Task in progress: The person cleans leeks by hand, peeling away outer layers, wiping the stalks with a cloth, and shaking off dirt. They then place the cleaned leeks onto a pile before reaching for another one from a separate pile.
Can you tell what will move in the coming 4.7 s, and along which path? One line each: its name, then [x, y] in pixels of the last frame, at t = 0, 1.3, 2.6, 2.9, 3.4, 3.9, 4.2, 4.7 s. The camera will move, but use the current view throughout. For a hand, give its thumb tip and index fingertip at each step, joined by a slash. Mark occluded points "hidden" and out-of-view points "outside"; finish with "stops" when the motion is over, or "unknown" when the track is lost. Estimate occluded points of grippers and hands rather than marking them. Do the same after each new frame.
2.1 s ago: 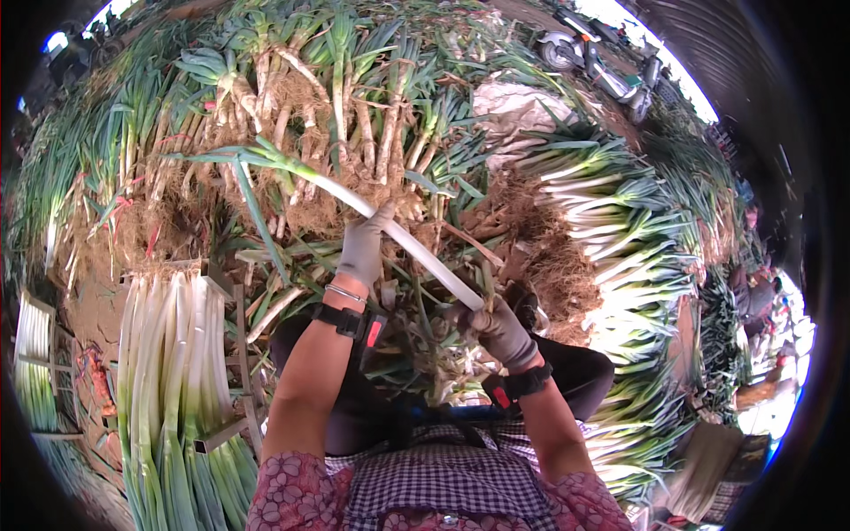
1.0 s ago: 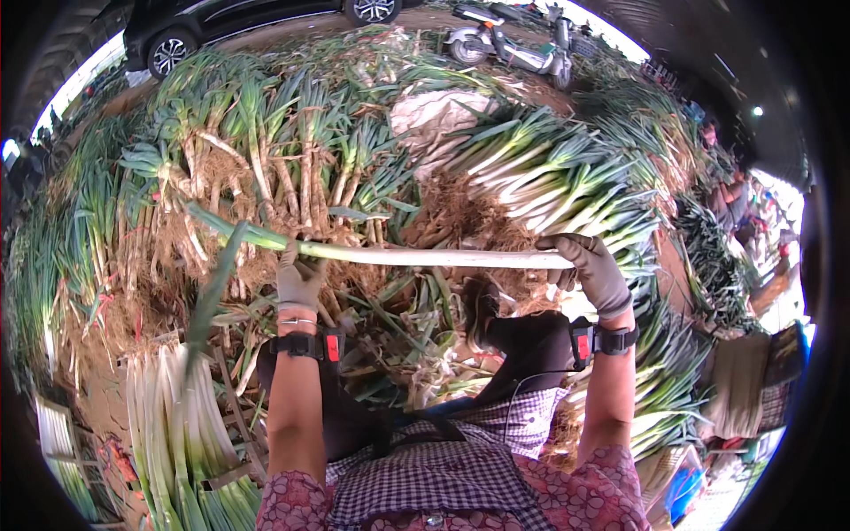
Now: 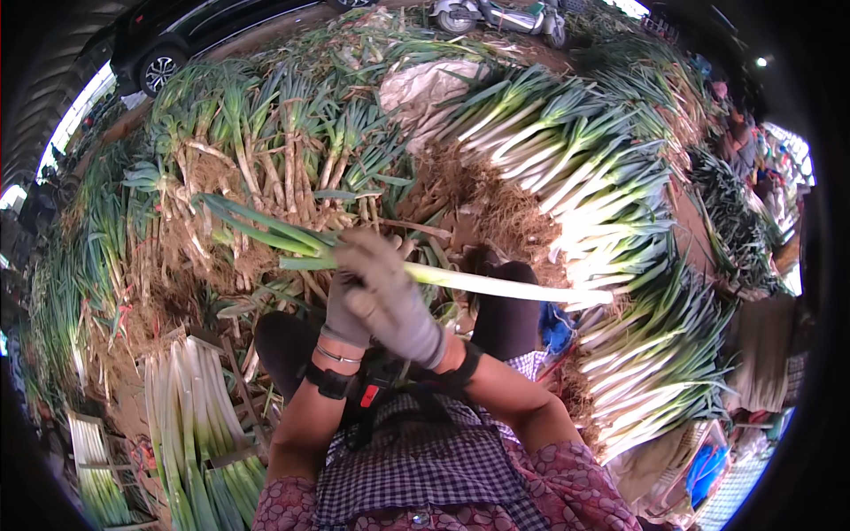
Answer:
long slender leek: [422, 273] [443, 284] [406, 265] [341, 260] [255, 291] [252, 294] [256, 295] [220, 294]
left hand: [350, 245]/[371, 244] [368, 253]/[380, 251] [320, 245]/[321, 237] [234, 239]/[248, 244] [185, 290]/[206, 299] [197, 284]/[215, 293] [193, 284]/[218, 288] [151, 302]/[172, 305]
right hand: [348, 294]/[347, 250] [376, 289]/[381, 246] [644, 259]/[644, 263] [659, 214]/[655, 223] [433, 194]/[431, 182] [329, 246]/[333, 243] [335, 241]/[340, 240] [327, 263]/[323, 232]

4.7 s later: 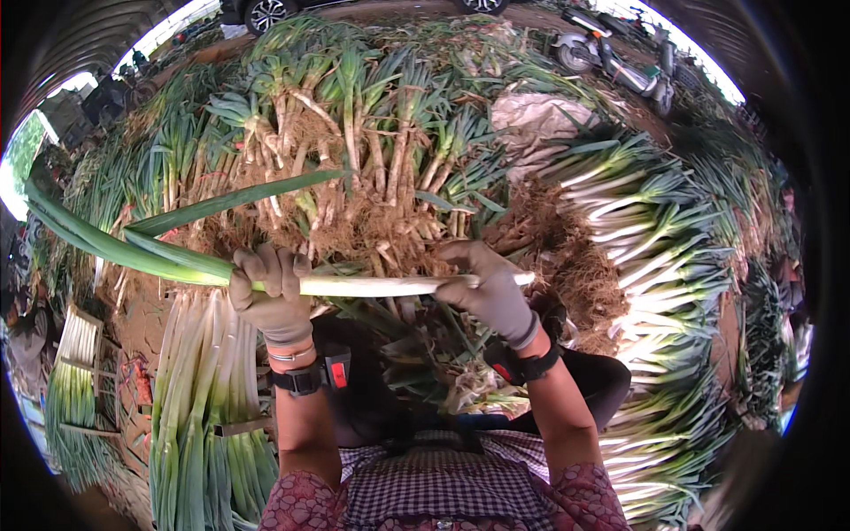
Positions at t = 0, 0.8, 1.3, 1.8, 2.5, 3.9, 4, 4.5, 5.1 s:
long slender leek: [319, 285] [303, 288] [311, 275] [316, 267] [606, 292] hidden hidden hidden hidden
left hand: [230, 269]/[254, 279] [184, 281]/[204, 291] [177, 282]/[188, 288] [191, 278]/[205, 293] [522, 149]/[536, 164] [375, 243]/[380, 244] [355, 235]/[362, 234] [350, 237]/[363, 230] [356, 237]/[368, 231]
right hand: [441, 285]/[447, 253] [492, 281]/[497, 255] [529, 257]/[527, 247] [504, 283]/[498, 261] [647, 403]/[655, 390] [644, 414]/[645, 413] [657, 344]/[657, 337] [399, 210]/[408, 197] [409, 213]/[420, 198]

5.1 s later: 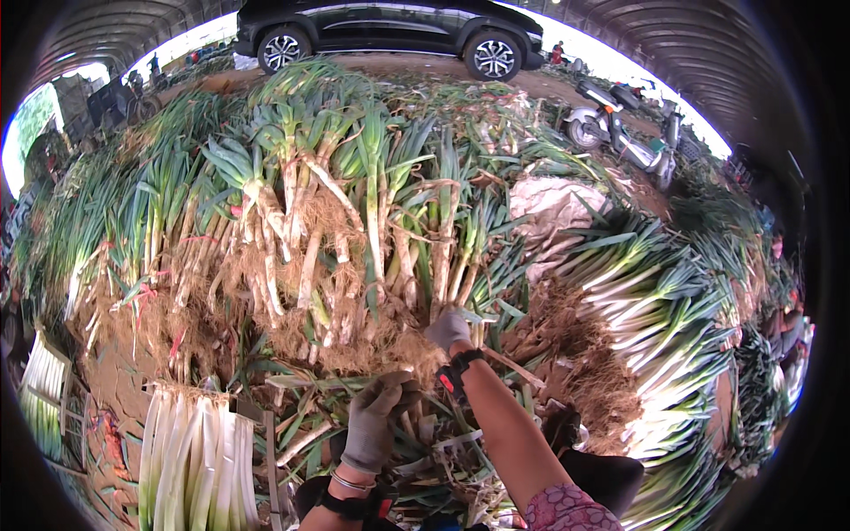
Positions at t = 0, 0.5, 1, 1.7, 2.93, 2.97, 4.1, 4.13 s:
thick leafy leek: [444, 246] [453, 263] [549, 372] [425, 370] [401, 393] [407, 395] [433, 423] [436, 425]
left hand: [394, 388]/[406, 377] [391, 387]/[403, 376] [440, 374]/[449, 367] [391, 359]/[410, 348] [378, 377]/[405, 356] [379, 375]/[407, 357] [401, 398]/[415, 387] [406, 399]/[420, 387]
right hand: [430, 326]/[443, 307] [460, 325]/[446, 312] [538, 467]/[534, 464] [429, 384]/[432, 361] [461, 439]/[453, 420] [460, 436]/[446, 413] [452, 434]/[457, 439] [457, 433]/[461, 438]

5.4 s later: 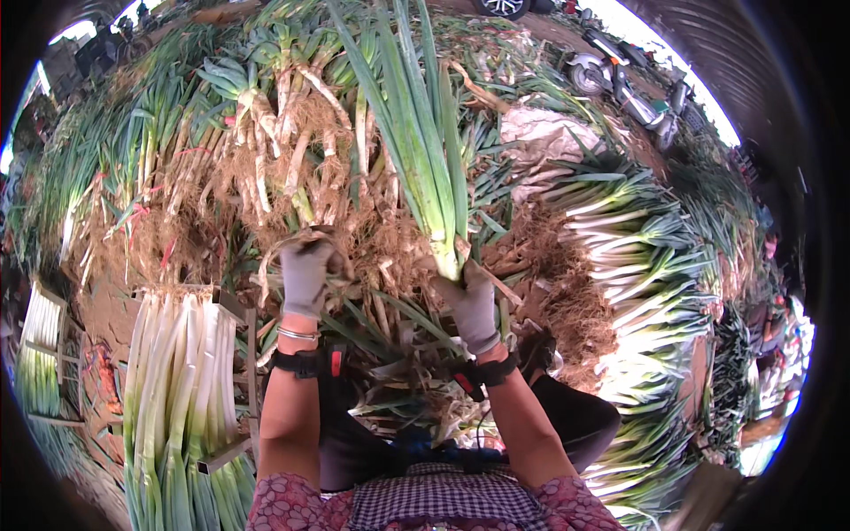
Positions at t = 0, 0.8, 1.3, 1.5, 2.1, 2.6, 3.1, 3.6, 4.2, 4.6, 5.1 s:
thick leafy leek: [448, 263] [391, 269] [417, 267] [400, 272] [371, 272] [362, 276] [354, 265] [339, 247] [357, 216] [353, 234] [382, 218]
left hand: [340, 247]/[337, 235] [381, 248]/[377, 232] [395, 250]/[394, 239] [397, 242]/[399, 231] [360, 237]/[358, 226] [337, 238]/[353, 226] [329, 217]/[348, 207] [361, 223]/[360, 224] [370, 196]/[371, 201] [372, 227]/[371, 232] [395, 222]/[388, 224]
right hand: [433, 280]/[444, 259] [386, 277]/[397, 258] [427, 265]/[425, 254] [419, 271]/[412, 264] [397, 285]/[408, 277] [405, 322]/[414, 325] [399, 372]/[397, 345] [423, 383]/[415, 373] [454, 393]/[469, 342] [399, 347]/[404, 321] [453, 397]/[452, 367]

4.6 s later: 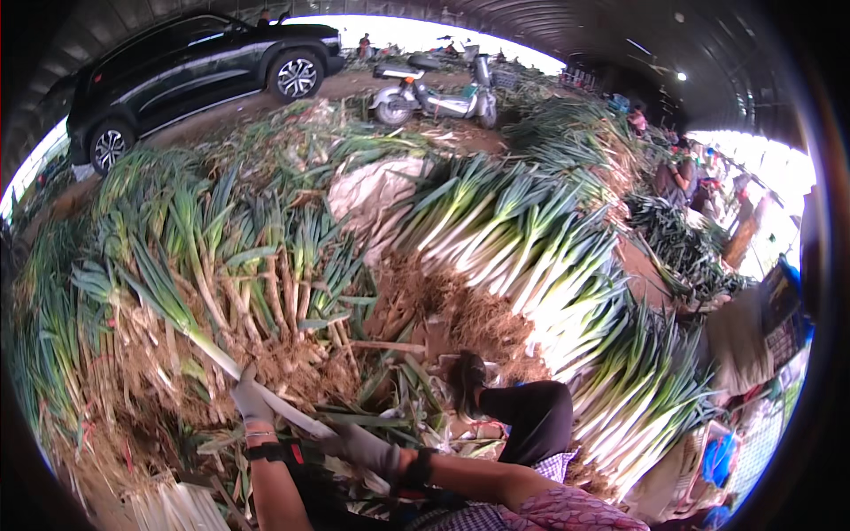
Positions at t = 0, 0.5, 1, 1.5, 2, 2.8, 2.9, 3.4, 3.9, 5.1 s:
thick leafy leek: [239, 374] [249, 353] [247, 352] [242, 354] [245, 390] [253, 403] [221, 395] [344, 390] [404, 402] [351, 445]
blue cloth: hidden hidden hidden hidden hidden [545, 412] [514, 405] [544, 387] [453, 333] [357, 406]
left hand: [253, 360]/[256, 364] [269, 346]/[267, 350] [262, 340]/[263, 341] [267, 348]/[270, 352] [221, 356]/[228, 352] [256, 372]/[258, 373] [227, 387]/[226, 392] [359, 401]/[352, 402] [425, 410]/[419, 405] [361, 437]/[349, 425]
right hand: [323, 445]/[318, 422] [380, 464]/[366, 441] [436, 437]/[423, 411] [335, 442]/[330, 428] [357, 476]/[351, 455] [570, 412]/[572, 410] [529, 418]/[539, 409] [559, 388]/[556, 385] [418, 377]/[413, 365] [375, 371]/[343, 372]

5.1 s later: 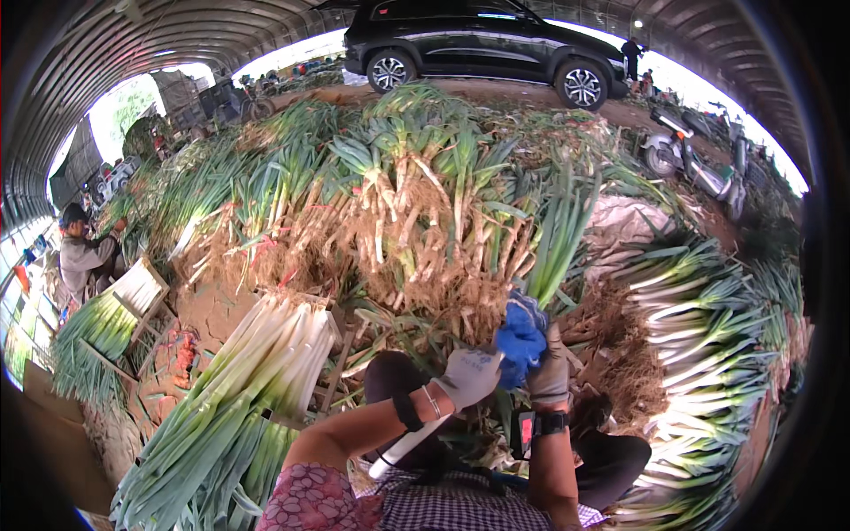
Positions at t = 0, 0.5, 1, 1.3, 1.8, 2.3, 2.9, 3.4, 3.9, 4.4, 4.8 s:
thick leafy leek: [485, 372] [507, 362] [512, 363] [490, 339] [474, 346] [495, 330] [532, 295] [477, 234] [454, 281] [465, 309] [446, 265]
blue cloth: [521, 339] [525, 364] [565, 330] [530, 331] [502, 321] [543, 309] [564, 276] [544, 287] [503, 301] [478, 315] [515, 342]
left hand: [498, 371]/[497, 357] [512, 379]/[510, 368] [509, 387]/[511, 351] [487, 356]/[497, 351] [482, 348]/[492, 352] [495, 330]/[510, 326] [534, 298]/[549, 284] [484, 256]/[491, 254] [469, 291]/[466, 287] [470, 302]/[472, 294] [456, 271]/[455, 263]
right hand: [551, 322]/[528, 312] [547, 345]/[543, 340] [579, 314]/[578, 299] [540, 344]/[539, 323] [508, 321]/[505, 299] [565, 293]/[559, 278] [546, 303]/[563, 276] [564, 289]/[565, 275] [519, 290]/[512, 292] [465, 288]/[462, 276] [534, 340]/[534, 327]

